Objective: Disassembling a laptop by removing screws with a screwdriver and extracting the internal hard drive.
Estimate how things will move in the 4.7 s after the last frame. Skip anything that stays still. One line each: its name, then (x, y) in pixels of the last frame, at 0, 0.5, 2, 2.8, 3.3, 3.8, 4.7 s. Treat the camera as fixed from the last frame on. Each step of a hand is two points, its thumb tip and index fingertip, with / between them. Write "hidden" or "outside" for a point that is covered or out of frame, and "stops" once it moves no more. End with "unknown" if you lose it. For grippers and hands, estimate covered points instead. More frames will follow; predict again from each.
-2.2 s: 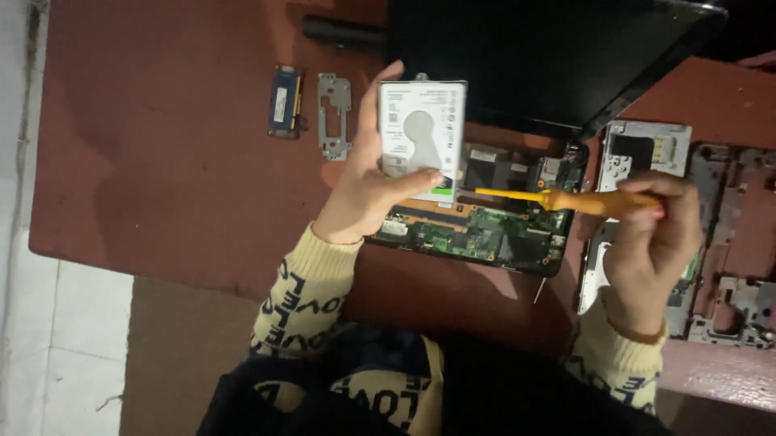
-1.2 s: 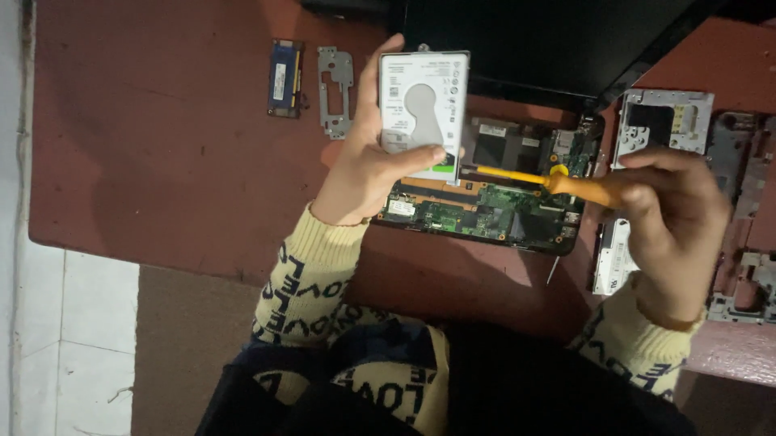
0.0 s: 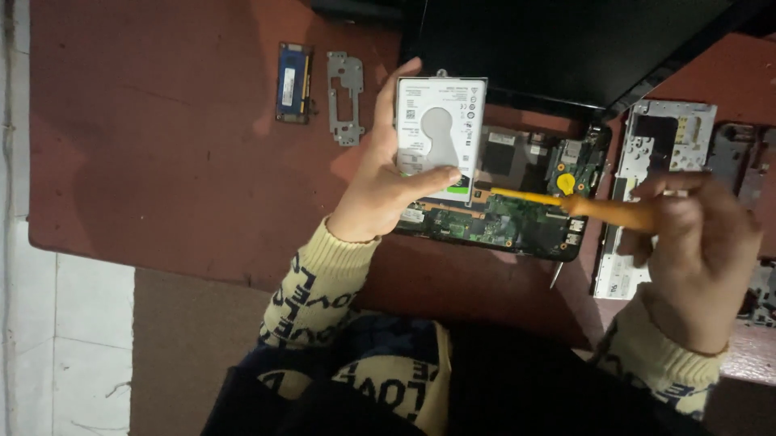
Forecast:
white and silver laptop hard drive: (439, 137) (440, 141) (438, 140) (428, 134) (460, 159) (448, 193) (448, 193)
yellow screwdriver with red cap: (582, 206) (582, 208) (580, 200) (572, 203) (616, 186) (580, 164) (570, 158)
left hand: (449, 183)/(415, 63) (445, 188)/(419, 68) (448, 187)/(416, 70) (444, 180)/(406, 65) (448, 180)/(434, 115) (374, 219)/(373, 189) (314, 225)/(310, 212)
right hand: (668, 192)/(641, 189) (635, 202)/(629, 193) (651, 183)/(637, 183) (594, 238)/(620, 190) (675, 190)/(670, 179) (615, 181)/(619, 173) (595, 191)/(599, 165)

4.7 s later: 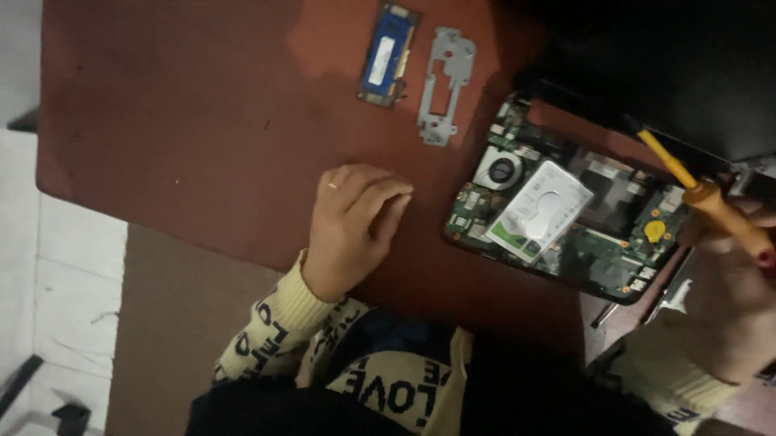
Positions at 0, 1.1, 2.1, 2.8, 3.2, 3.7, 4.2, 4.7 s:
white and silver laptop hard drive: (541, 212) (541, 212) (553, 179) (559, 184) (600, 217) (601, 233) (597, 234) (584, 219)
yellow screwdriver with red cap: (706, 197) (695, 318) (717, 281) (723, 283) (731, 298) (718, 301) (731, 314) (695, 288)
left hand: (403, 198)/(409, 186) (627, 252)/(637, 241) (546, 201)/(514, 160) (560, 226)/(505, 185) (596, 213)/(616, 195) (594, 231)/(630, 229) (593, 227)/(624, 230) (573, 212)/(609, 212)
right hand: (720, 242)/(743, 217) (719, 345)/outside (743, 303)/outside (745, 310)/outside outside outside (770, 331)/outside (742, 337)/outside

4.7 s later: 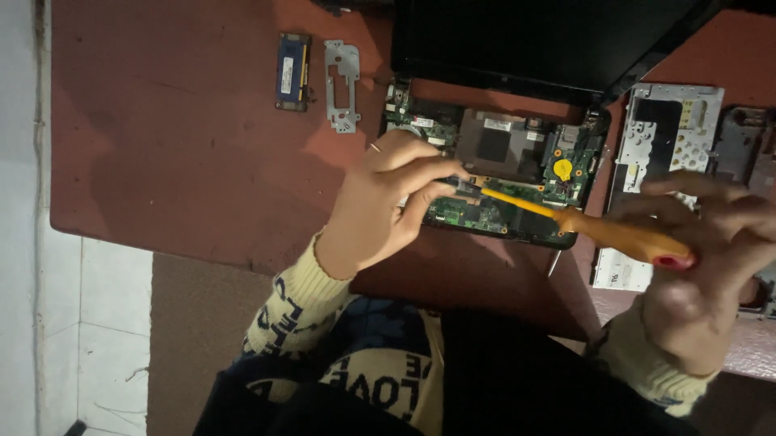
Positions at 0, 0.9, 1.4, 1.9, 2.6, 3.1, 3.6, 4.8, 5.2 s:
white and silver laptop hard drive: (458, 187) (459, 189) (454, 189) (458, 189) (459, 192) (480, 214) (495, 201) (475, 222) (503, 169)
yellow screwdriver with red cap: (576, 222) (577, 209) (569, 213) (571, 216) (571, 215) (593, 211) (646, 265) (614, 216) (614, 216)
left hand: (443, 183)/(460, 175) (442, 187)/(458, 178) (441, 186)/(452, 174) (443, 188)/(453, 175) (447, 187)/(458, 176) (470, 206)/(483, 204) (478, 213)/(486, 204) (470, 194)/(500, 168) (460, 153)/(497, 132)
right hand: (642, 257)/(738, 197) (621, 244)/(707, 184) (620, 251)/(657, 222) (619, 251)/(700, 214) (659, 235)/(651, 191) (669, 185)/(674, 194) (678, 247)/(668, 236) (499, 226)/(494, 189) (530, 184)/(555, 159)

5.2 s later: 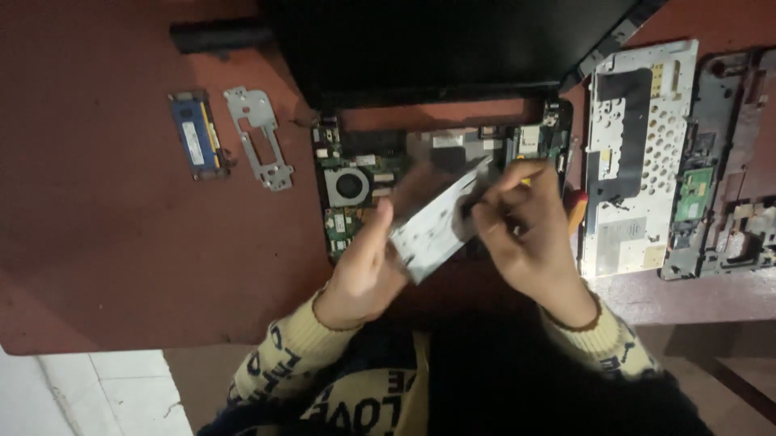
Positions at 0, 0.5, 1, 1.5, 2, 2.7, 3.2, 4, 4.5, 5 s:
white and silver laptop hard drive: (441, 223) (463, 177) (466, 163) (466, 165) (463, 163) (464, 169) (448, 176) stops
yellow screwdriver with red cap: (575, 213) (575, 213) (575, 213) (575, 213) (575, 213) (575, 213) (551, 251) (400, 252) (422, 269) (564, 291)
left hand: (394, 209)/(432, 168) (446, 220)/(417, 133) (446, 202)/(425, 127) (445, 198)/(426, 122) (448, 199)/(426, 121) (440, 205)/(416, 130) (347, 275)/(331, 238) (267, 304)/(251, 297) (305, 304)/(298, 302) (385, 296)/(375, 305)
right hand: (481, 215)/(499, 189) (493, 177)/(514, 170) (499, 171)/(533, 152) (499, 173)/(519, 168) (492, 170)/(519, 159) (503, 171)/(534, 158) (560, 235)/(589, 193) (418, 251)/(425, 180) (457, 251)/(509, 257) (600, 284)/(749, 326)

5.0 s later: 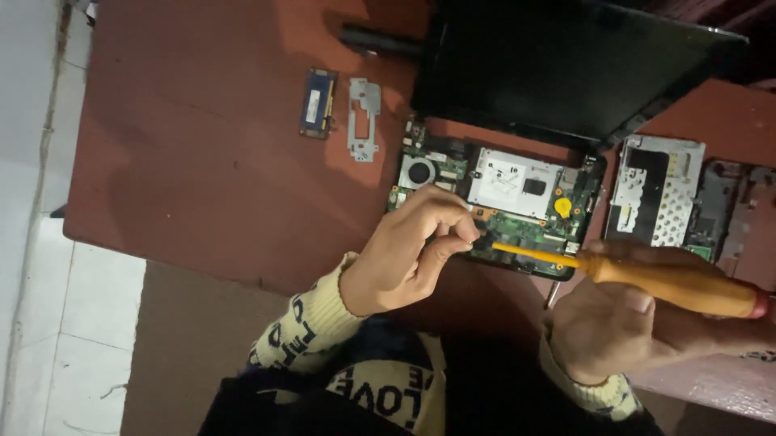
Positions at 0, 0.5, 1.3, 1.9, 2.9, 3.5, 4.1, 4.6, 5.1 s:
yellow screwdriver with red cap: (612, 269) (612, 280) (619, 302) (614, 311) (609, 317) (611, 277) (660, 190) (645, 184) (618, 169)
left hand: (464, 238)/(467, 231) (474, 236)/(473, 230) (472, 248)/(471, 239) (469, 243)/(459, 242) (469, 241)/(456, 226) (480, 231)/(479, 218) (531, 235)/(540, 190) (530, 227)/(537, 187) (527, 212)/(539, 183)
right hand: (639, 277)/(765, 294) (652, 302)/(721, 281) (648, 318)/(731, 321) (658, 336)/(768, 382) (650, 340)/(744, 393) (648, 290)/(712, 294) (674, 193)/outside (650, 185)/(725, 188) (635, 170)/(642, 142)

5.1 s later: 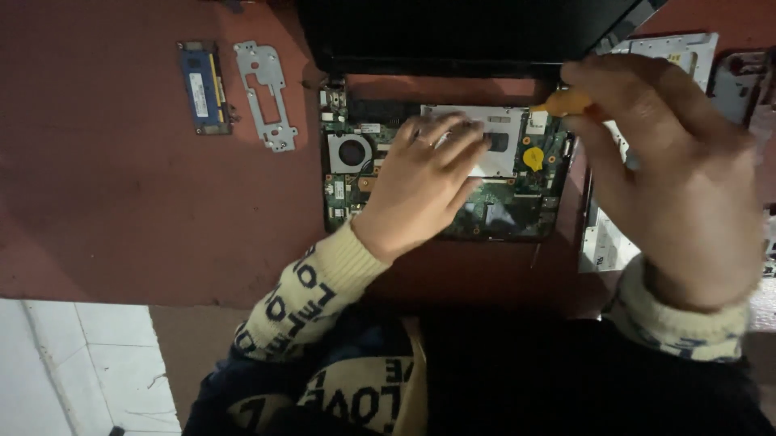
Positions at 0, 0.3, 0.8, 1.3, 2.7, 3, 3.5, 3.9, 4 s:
yellow screwdriver with red cap: (567, 103) (598, 111) (625, 100) (617, 99) (674, 74) (635, 73) (664, 90) (640, 94) (641, 96)
left hand: (478, 174)/(485, 137) (581, 155)/(605, 73) (589, 125)/(646, 53) (589, 123)/(613, 95) (604, 108)/(632, 75) (603, 91)/(637, 60) (596, 152)/(673, 32) (615, 121)/(632, 89) (619, 121)/(627, 92)
right hand: (585, 104)/(584, 68) (606, 61)/(659, 106) (644, 91)/(684, 65) (662, 137)/(648, 103) (631, 41)/(689, 46) (679, 126)/outside (639, 41)/(683, 70) (595, 119)/(635, 89) (608, 142)/(620, 103)

